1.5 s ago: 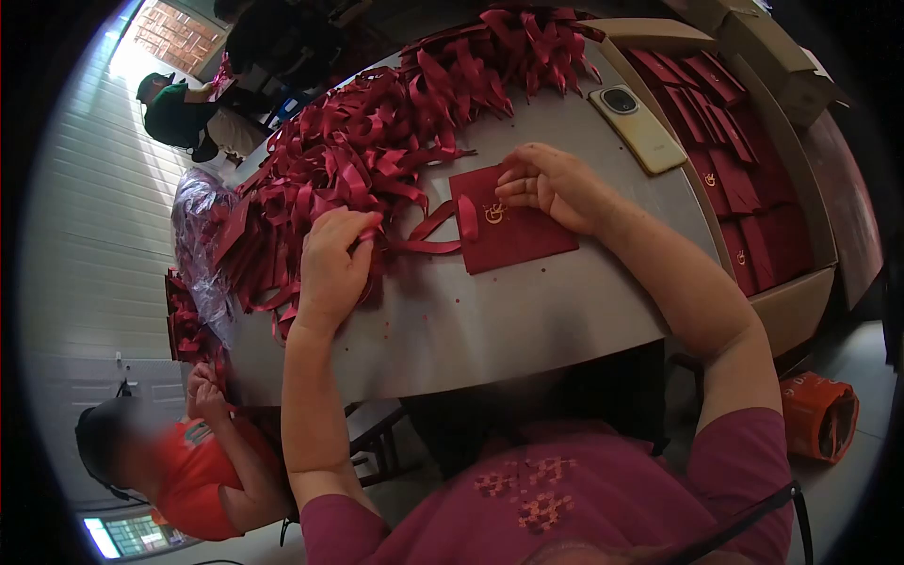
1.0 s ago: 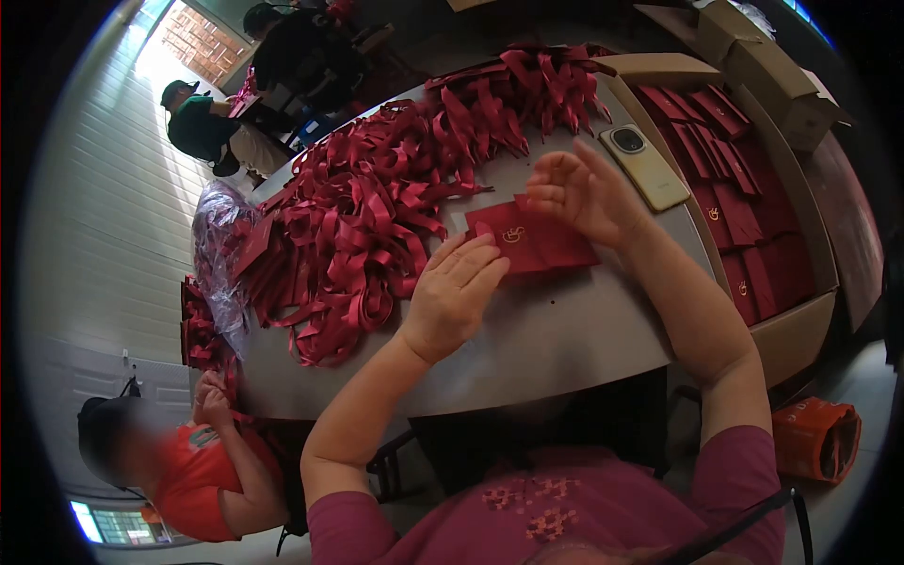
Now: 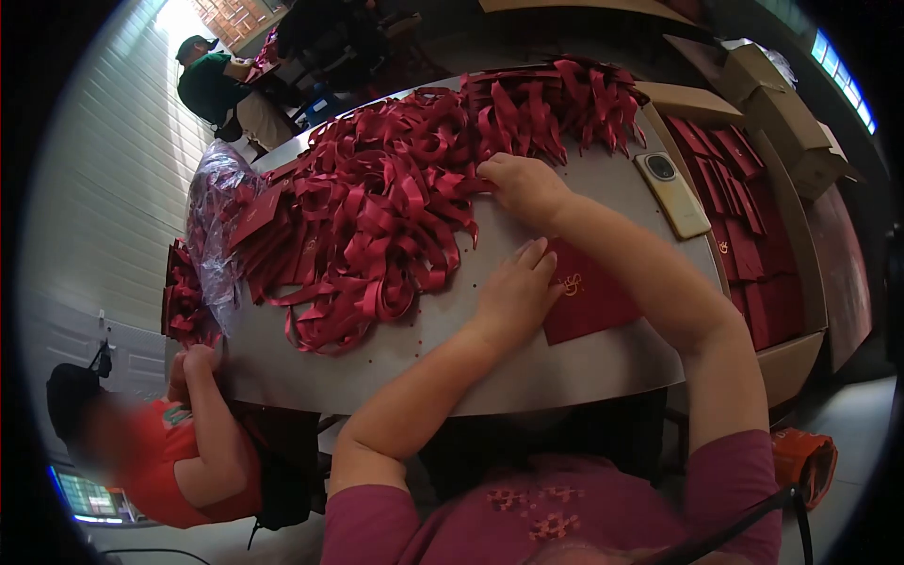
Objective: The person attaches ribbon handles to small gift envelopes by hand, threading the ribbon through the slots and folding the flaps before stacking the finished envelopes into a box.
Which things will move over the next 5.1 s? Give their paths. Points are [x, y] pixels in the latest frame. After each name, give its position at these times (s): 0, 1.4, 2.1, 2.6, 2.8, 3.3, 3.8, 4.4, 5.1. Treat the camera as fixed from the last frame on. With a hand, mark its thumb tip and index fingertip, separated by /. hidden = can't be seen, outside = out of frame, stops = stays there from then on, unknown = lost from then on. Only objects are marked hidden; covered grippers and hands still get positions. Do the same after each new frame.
red gift envelope with gold logo: [586, 294] [561, 277] [555, 275] [559, 274] [560, 274] [558, 277] stops
red satin ribbon: [463, 185] [653, 234] [642, 256] [644, 257] [644, 258] [641, 258] stops
left hand: [558, 289]/[550, 260] [499, 243]/[506, 248] [522, 238]/[523, 236] [521, 237]/[525, 228] [524, 239]/[530, 228] [535, 251]/[532, 234] [531, 251]/[527, 237] [534, 239]/[525, 243] [511, 234]/[513, 233]
right hand: [494, 187]/[486, 180] [558, 235]/[549, 227] [546, 237]/[547, 236] [549, 239]/[549, 238] [550, 239]/[549, 239] [547, 241]/[546, 240] [544, 244]/[543, 244] [541, 245]/[539, 246] [538, 247]/[540, 251]

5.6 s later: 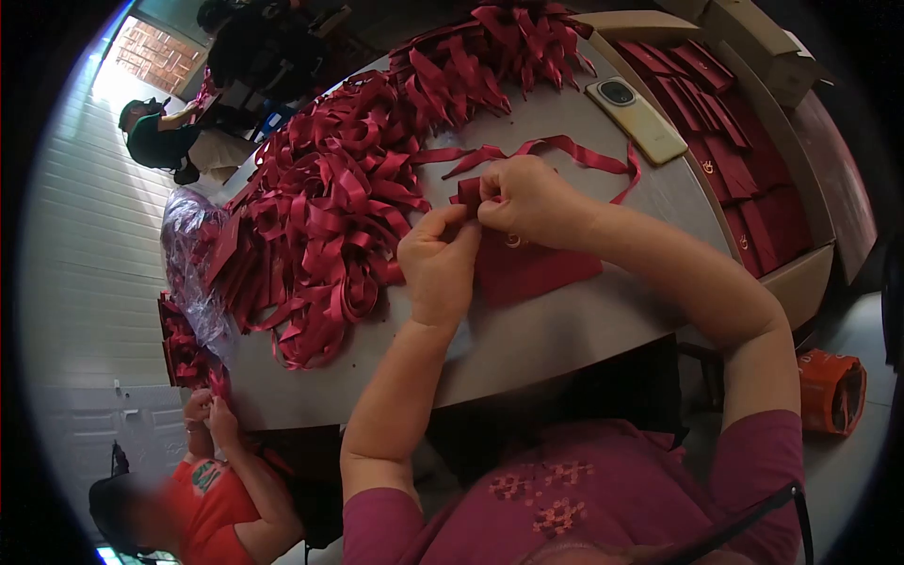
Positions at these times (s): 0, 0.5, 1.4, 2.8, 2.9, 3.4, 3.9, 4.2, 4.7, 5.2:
red gift envelope with gold logo: [528, 257] [526, 255] [548, 262] [539, 235] [539, 235] [537, 244] [512, 220] [513, 209] [513, 201] [509, 210]
red satin ribbon: [624, 192] [627, 193] [491, 228] [544, 177] [547, 179] [502, 206] [499, 206] [501, 195] [501, 185] [505, 194]
left hand: [474, 222]/[472, 211] [453, 215]/[461, 202] [415, 232]/[410, 225] [480, 227]/[460, 197] [465, 217]/[441, 188] [484, 241]/[482, 250] [478, 251]/[477, 245] [482, 242]/[477, 231] [475, 235]/[466, 221] [490, 247]/[484, 221]
right hand: [484, 210]/[492, 211] [480, 206]/[486, 203] [529, 246]/[511, 214] [663, 156]/[622, 112] [647, 129]/[599, 90] [538, 219]/[539, 213] [538, 257]/[532, 245] [536, 248]/[529, 239] [524, 234]/[524, 233] [519, 251]/[523, 247]

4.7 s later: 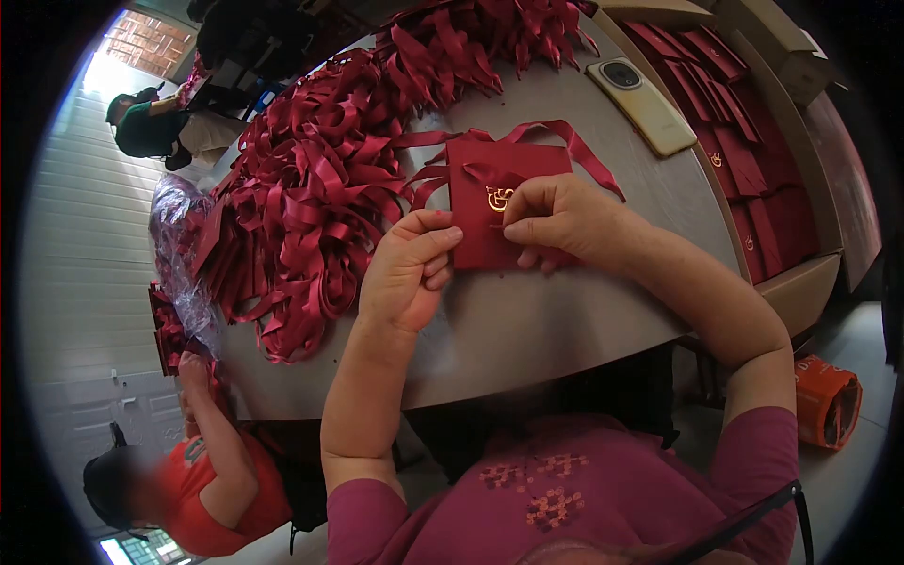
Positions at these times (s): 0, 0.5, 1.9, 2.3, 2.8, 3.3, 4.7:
red gift envelope with gold logo: [497, 195] [493, 205] [474, 198] [499, 163] [498, 216] [507, 200] [492, 221]
red satin ribbon: [484, 177] [490, 186] [461, 179] [459, 179] [498, 247] [515, 236] [467, 234]
left hand: [454, 232]/[445, 216] [469, 247]/[464, 218] [452, 231]/[450, 215] [456, 237]/[461, 220] [459, 242]/[466, 220] [458, 240]/[466, 231] [407, 267]/[411, 259]
right hand: [509, 232]/[509, 231] [504, 250]/[508, 245] [485, 237]/[488, 233] [468, 237]/[471, 229] [487, 201]/[493, 189] [534, 171]/[546, 171] [501, 168]/[484, 149]

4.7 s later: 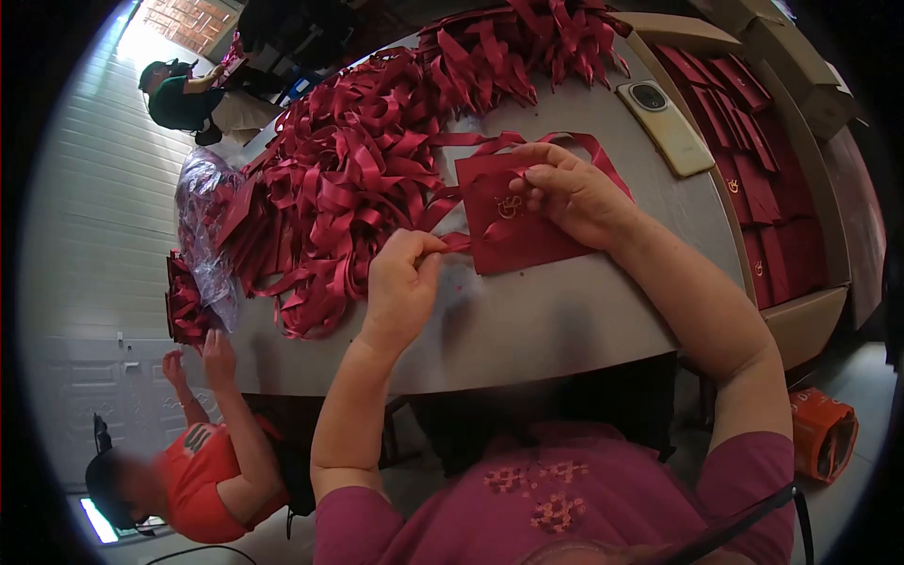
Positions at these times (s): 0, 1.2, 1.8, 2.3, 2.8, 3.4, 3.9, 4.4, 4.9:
red gift envelope with gold logo: [518, 220] [513, 227] [518, 234] [529, 232] [523, 235] [521, 242] [535, 246] [474, 110] [531, 130]
red satin ribbon: [494, 230] [459, 255] [492, 241] [475, 240] [474, 238] [472, 239] [477, 251] [451, 178] [515, 206]
left hand: [435, 256]/[440, 249] [430, 247]/[432, 242] [408, 259]/[410, 252] [386, 272]/[388, 269] [384, 272]/[386, 269] [356, 262]/[355, 250] [483, 201]/[469, 177] [387, 124]/[386, 124] [425, 151]/[428, 146]
right hand: [532, 173]/[517, 154] [531, 179]/[515, 160] [533, 146]/[505, 173] [549, 129]/[511, 165] [553, 137]/[518, 165] [537, 147]/[512, 183] [523, 185]/[508, 218] [594, 126]/[588, 111] [541, 188]/[532, 166]

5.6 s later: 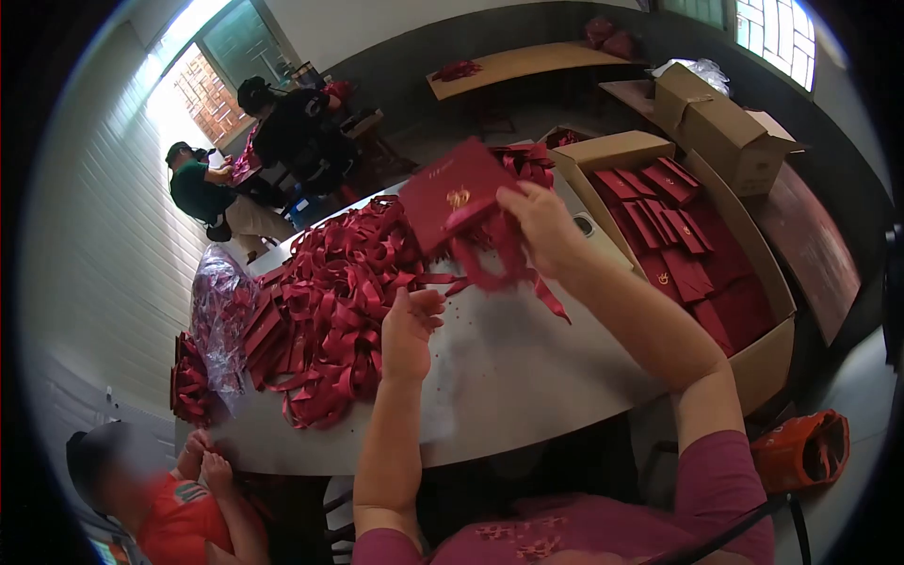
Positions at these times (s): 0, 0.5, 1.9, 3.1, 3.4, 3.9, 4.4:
red gift envelope with gold logo: [458, 198] [430, 155] [450, 169] stops
red satin ribbon: [470, 222] [433, 184] [448, 197] hidden hidden hidden hidden
red satin ribbon: [537, 285] [537, 285] [537, 285] [455, 282] [462, 291] [438, 317] [444, 309]
red gift envelope with gold logo: [678, 275] [678, 275] [678, 275] [678, 275] [682, 278] [691, 289] [498, 359]
left hand: [406, 291]/[428, 292] [446, 313]/[456, 316] [450, 314]/[456, 315] [445, 315]/[449, 320] [448, 314]/[453, 318] [488, 327]/[490, 326] [469, 357]/[452, 341]
right hand: [498, 191]/[488, 190] [445, 148]/[440, 152] [459, 165]/[477, 158] [575, 229]/[574, 224] [677, 303]/[698, 285] [715, 255]/[712, 248] [520, 390]/[531, 357]

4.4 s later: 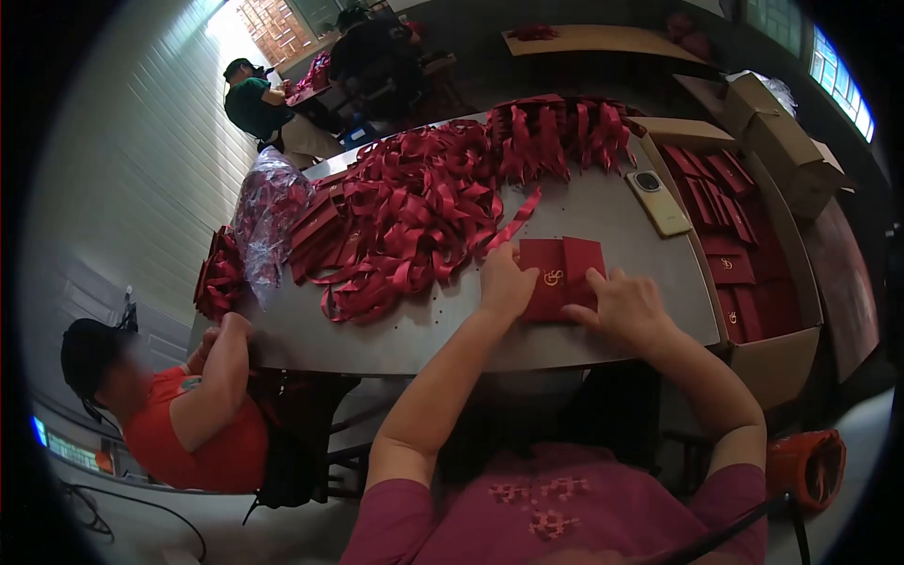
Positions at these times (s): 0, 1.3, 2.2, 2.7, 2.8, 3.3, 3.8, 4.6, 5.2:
red satin ribbon: [518, 219] [559, 186] [563, 208] [564, 209] [565, 211] [569, 215] [569, 212] [570, 214] [577, 213]
left hand: [533, 271]/[520, 253] [525, 267]/[521, 256] [520, 259]/[520, 253] [525, 259]/[528, 251] [528, 258]/[531, 250] [526, 248]/[537, 248] [537, 255]/[539, 245] [527, 249]/[536, 246] [531, 257]/[536, 248]
right hand: [586, 302]/[599, 275] [576, 224]/[583, 217] [546, 249]/[547, 245] [548, 255]/[547, 255] [551, 256]/[549, 256] [555, 264]/[554, 263] [560, 260]/[561, 257] [555, 259]/[559, 256] [543, 254]/[546, 246]

